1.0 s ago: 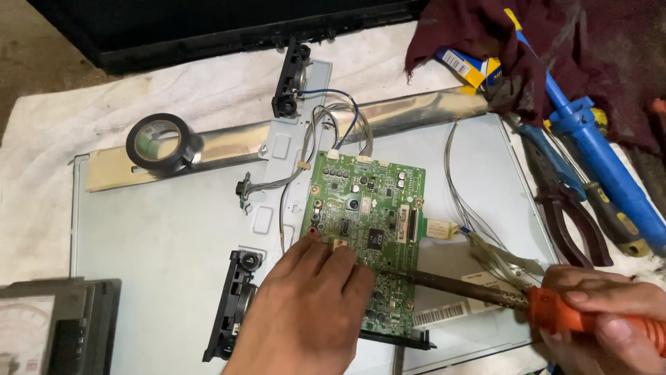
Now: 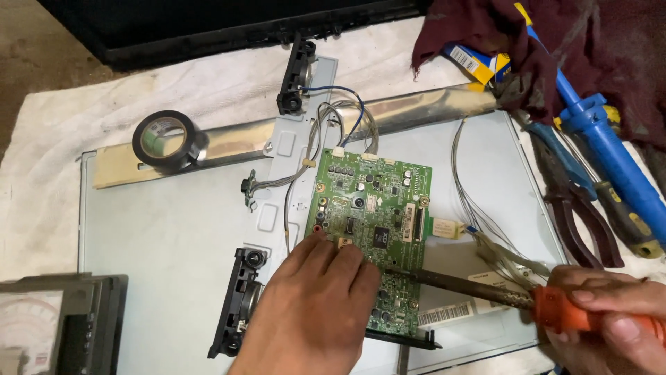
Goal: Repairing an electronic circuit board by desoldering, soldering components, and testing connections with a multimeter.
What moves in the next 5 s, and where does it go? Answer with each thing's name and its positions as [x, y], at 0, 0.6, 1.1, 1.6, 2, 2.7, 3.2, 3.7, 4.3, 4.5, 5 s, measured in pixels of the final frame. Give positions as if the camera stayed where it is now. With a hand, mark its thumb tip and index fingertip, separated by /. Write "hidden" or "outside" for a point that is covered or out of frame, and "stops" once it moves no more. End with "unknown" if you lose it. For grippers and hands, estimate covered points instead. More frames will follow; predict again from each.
orange-handled soldering iron: [547, 307] [545, 311] [548, 309] [543, 307] [546, 307] [544, 305] [545, 303] [544, 302] [551, 313] [548, 313] [544, 323]
left hand: [347, 295]/[361, 285] [356, 272]/[368, 275] [354, 292]/[365, 279] [350, 285]/[365, 279] [350, 283]/[364, 282] [350, 285]/[364, 282] [353, 280]/[364, 280] [351, 283]/[364, 276] [352, 291]/[364, 280] [352, 291]/[363, 285] [357, 281]/[366, 283]
right hand: [619, 319]/[576, 293] [596, 318]/[581, 297] [631, 324]/[577, 299] [622, 322]/[574, 295] [621, 320]/[576, 293] [616, 313]/[578, 291] [605, 305]/[578, 290] [611, 305]/[577, 288] [633, 331]/[581, 303] [629, 331]/[577, 302] [623, 344]/[574, 313]

